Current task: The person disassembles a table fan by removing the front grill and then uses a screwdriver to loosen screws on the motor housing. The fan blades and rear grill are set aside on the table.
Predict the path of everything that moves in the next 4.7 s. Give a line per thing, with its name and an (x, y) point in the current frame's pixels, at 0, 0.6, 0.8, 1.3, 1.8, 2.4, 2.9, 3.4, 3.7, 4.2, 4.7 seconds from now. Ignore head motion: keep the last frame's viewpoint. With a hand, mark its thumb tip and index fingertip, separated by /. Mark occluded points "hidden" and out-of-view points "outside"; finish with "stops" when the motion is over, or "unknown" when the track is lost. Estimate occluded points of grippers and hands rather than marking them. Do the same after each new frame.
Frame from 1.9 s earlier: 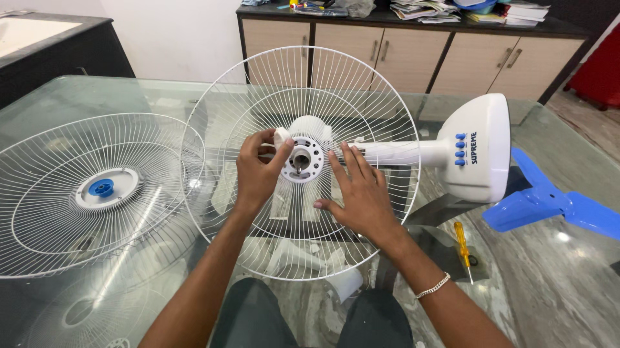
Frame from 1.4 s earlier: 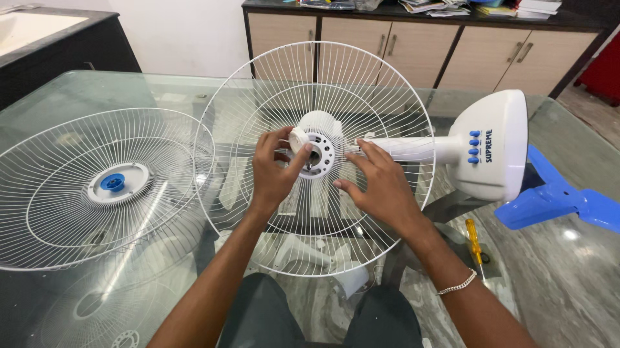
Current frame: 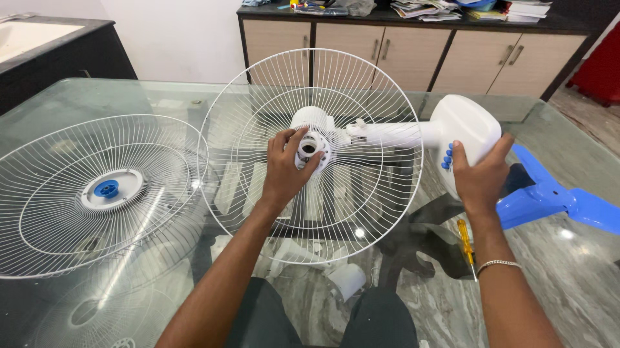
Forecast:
white plastic lock nut ring: (308, 148) (306, 149) (306, 149) (293, 134) (288, 134) (286, 134) (291, 140) (296, 137) (295, 137) (296, 138) (298, 142)
white wire rear grill with perforated hub: (312, 153) (310, 154) (310, 154) (311, 161) (327, 152) (320, 164) (305, 167) (309, 167) (308, 168) (326, 157) (328, 163)
left hand: (321, 157)/(307, 129) (318, 158)/(303, 133) (319, 159)/(303, 134) (300, 138)/(289, 125) (293, 139)/(285, 129) (290, 137)/(283, 130) (295, 145)/(289, 136) (298, 145)/(292, 133) (298, 145)/(292, 132) (298, 144)/(292, 133) (301, 150)/(292, 139)
right hand: (454, 143)/(494, 133) (461, 142)/(504, 131) (430, 136)/(451, 117) (410, 165)/(411, 138) (424, 159)/(429, 139) (407, 157)/(414, 155) (364, 183)/(377, 158) (395, 183)/(381, 162) (405, 174)/(390, 165) (420, 169)/(407, 161) (353, 180)/(363, 155)

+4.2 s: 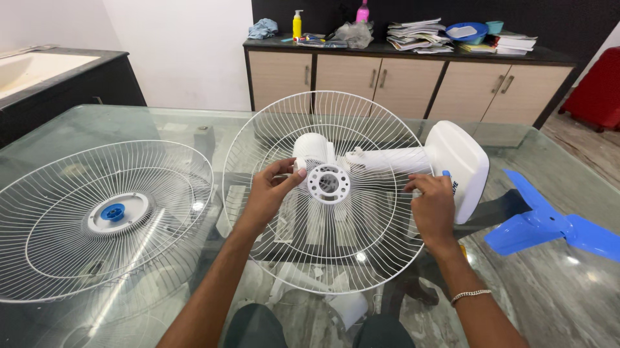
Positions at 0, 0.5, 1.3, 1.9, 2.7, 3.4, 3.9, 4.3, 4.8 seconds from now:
white plastic lock nut ring: (300, 166) (302, 170) (309, 175) (322, 187) (438, 191) (584, 246) (564, 218) (564, 216) (559, 219)
white wire rear grill with perforated hub: (328, 184) (331, 190) (335, 199) (332, 202) (328, 194) (322, 186) (324, 184) (322, 184) (319, 183)
left hand: (302, 172)/(296, 161) (305, 178)/(296, 167) (313, 181)/(305, 168) (320, 189)/(319, 173) (359, 228)/(337, 180) (350, 220)/(335, 183) (349, 212)/(337, 180) (347, 212)/(335, 181) (343, 211)/(331, 180)
right hand: (421, 197)/(407, 188) (355, 207)/(364, 182) (332, 220)/(344, 190) (318, 207)/(320, 172) (427, 205)/(438, 172) (566, 249)/(588, 238) (555, 222)/(564, 216) (552, 211)/(566, 201) (454, 196)/(465, 175)

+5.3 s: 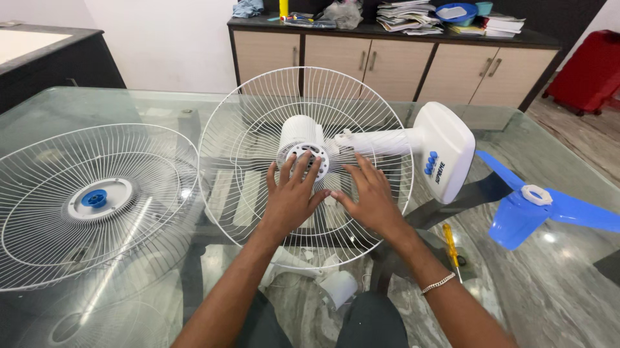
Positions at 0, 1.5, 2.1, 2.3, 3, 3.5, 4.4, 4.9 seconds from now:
white wire rear grill with perforated hub: (306, 163) (311, 164) (310, 164) (311, 164) (310, 164) (303, 155) (289, 160) (282, 156)
small blue blade cap: (94, 198) (94, 198) (94, 198) (94, 198) (94, 198) (94, 198) (103, 198) (115, 182)
left hand: (328, 192)/(317, 160) (233, 149)/(200, 123) (210, 151)/(211, 142) (210, 149)/(212, 142) (211, 140)/(199, 129) (166, 130)/(163, 128) (109, 202)/(105, 190) (111, 182)/(101, 173)
right hand: (335, 193)/(345, 165) (310, 197)/(325, 162) (365, 158)/(378, 134) (384, 160)/(409, 127) (399, 170)/(385, 162) (405, 154)/(386, 154) (387, 155)/(372, 158) (379, 155)/(365, 157)

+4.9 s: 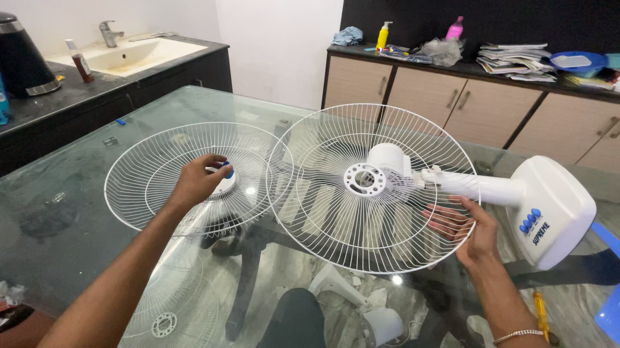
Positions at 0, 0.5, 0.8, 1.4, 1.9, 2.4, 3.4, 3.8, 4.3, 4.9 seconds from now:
white wire rear grill with perforated hub: (365, 179) (292, 162) (250, 163) (209, 170) (211, 174) (204, 177) stops
small blue blade cap: (228, 170) (177, 148) (155, 152) (134, 170) (148, 173) (161, 172) (181, 171) (176, 171) (170, 173) (175, 173)
left hand: (229, 170)/(223, 161) (185, 150)/(179, 140) (165, 155)/(159, 144) (142, 171)/(136, 161) (155, 175)/(150, 164) (168, 175)/(163, 165) (189, 176)/(180, 159) (187, 172)/(176, 156) (176, 178)/(168, 161) (188, 170)/(177, 155)
right hand: (467, 199)/(450, 198) (380, 166)/(369, 171) (326, 158)/(321, 167) (273, 155)/(272, 166) (279, 155)/(283, 166) (274, 157)/(281, 162) (261, 199)/(260, 192) (265, 197)/(265, 190) (269, 196)/(267, 190) (278, 186)/(276, 177)

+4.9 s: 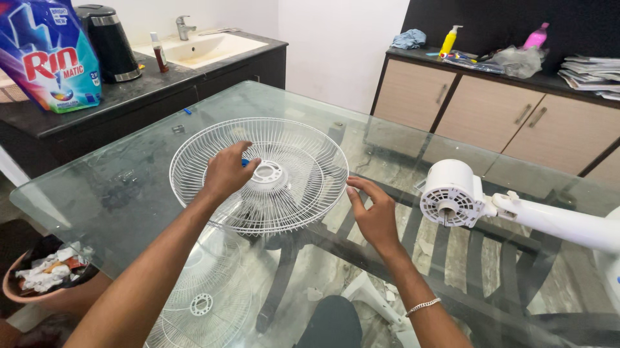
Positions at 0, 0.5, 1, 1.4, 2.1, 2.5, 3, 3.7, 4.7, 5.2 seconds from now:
left hand: (259, 161)/(250, 145) (245, 169)/(246, 152) (239, 169)/(247, 156) (253, 167)/(254, 151) (361, 184)/(359, 165) (424, 198)/(423, 181) (419, 221)/(421, 207) (432, 232)/(434, 204) (448, 225)/(454, 185) (447, 229)/(453, 187)
right hand: (349, 191)/(348, 181) (379, 189)/(378, 179) (380, 193)/(380, 184) (394, 196)/(393, 188) (500, 248)/(513, 226) (555, 275)/(562, 259) (544, 279)/(556, 264) (492, 296)/(496, 283) (520, 293)/(525, 282) (587, 297)/(602, 307)

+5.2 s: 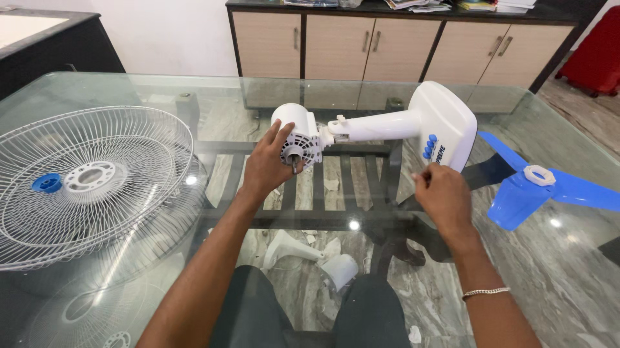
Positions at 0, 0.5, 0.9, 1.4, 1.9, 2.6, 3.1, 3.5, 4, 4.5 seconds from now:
yellow screwdriver: (444, 229) (446, 224) (372, 171) (391, 174) (397, 167) (386, 176) (410, 164) (413, 162) (413, 163) (391, 167)
left hand: (302, 166)/(292, 124) (307, 167)/(290, 126) (308, 168)/(289, 124) (305, 168)/(290, 127) (306, 175)/(288, 128) (300, 174)/(293, 121) (302, 169)/(295, 126) (299, 164)/(295, 120) (295, 153)/(287, 124) (289, 137)/(277, 112)
right hand: (414, 178)/(425, 180) (428, 209)/(443, 204) (382, 178)/(374, 165) (402, 154)/(379, 157) (399, 159)/(388, 166) (384, 174)/(383, 164) (396, 161)/(400, 161) (396, 157)/(400, 160) (395, 153)/(398, 150) (374, 158)/(380, 142)

